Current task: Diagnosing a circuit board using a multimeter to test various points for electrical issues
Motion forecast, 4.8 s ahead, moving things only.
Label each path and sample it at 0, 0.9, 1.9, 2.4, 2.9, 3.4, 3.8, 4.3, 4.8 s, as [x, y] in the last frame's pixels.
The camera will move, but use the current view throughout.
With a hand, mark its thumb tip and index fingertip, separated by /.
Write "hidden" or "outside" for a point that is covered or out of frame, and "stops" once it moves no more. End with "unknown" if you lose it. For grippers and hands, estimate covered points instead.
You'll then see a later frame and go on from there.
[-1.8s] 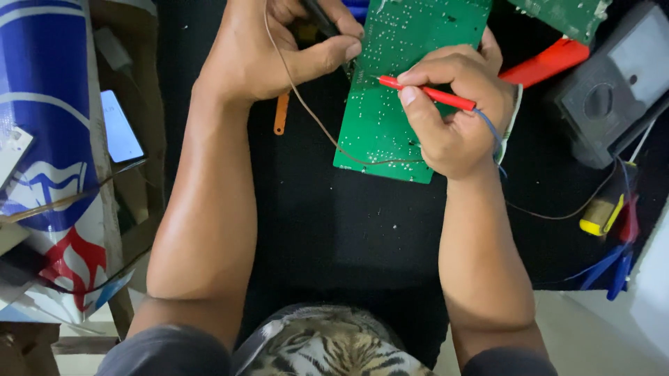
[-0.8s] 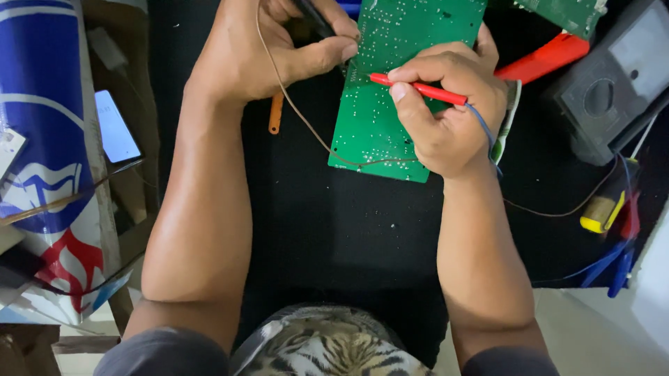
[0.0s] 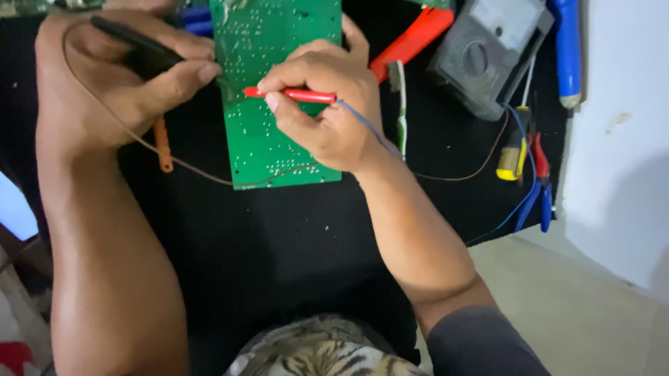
black multimeter probe: [148, 44] [147, 41] [157, 47] [156, 45] [163, 50] [149, 51] stops
left hand: [219, 64]/[201, 53] [217, 60]/[202, 50] [215, 62]/[193, 55] [217, 64]/[190, 53] [218, 63]/[195, 58] [210, 66]/[197, 57] [213, 66]/[201, 59] [215, 65]/[203, 64] [216, 67]/[202, 67]

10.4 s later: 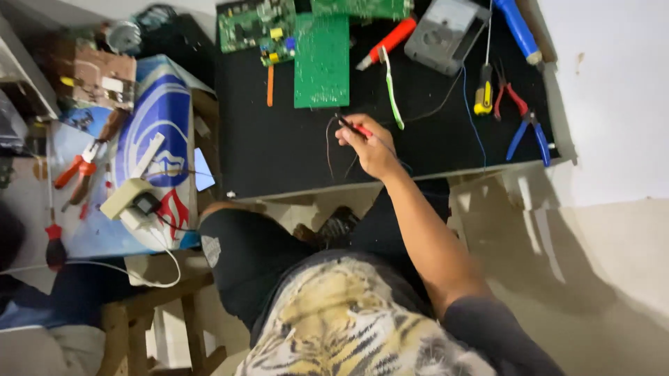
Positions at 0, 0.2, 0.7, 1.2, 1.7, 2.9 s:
red multimeter probe: [359, 128] [360, 131] [332, 148] [365, 112] [375, 113] [352, 146]
black multimeter probe: [348, 125] [351, 130] [318, 161] [270, 119] [286, 121] [293, 153]
green rectangular circuit board: [322, 61] [322, 61] [322, 61] [322, 61] [329, 76] [316, 112]
right hand: [346, 132]/[343, 124] [347, 133]/[346, 126] [325, 156]/[320, 154] [347, 123]/[355, 104] [355, 122]/[363, 107] [342, 142]/[341, 142]

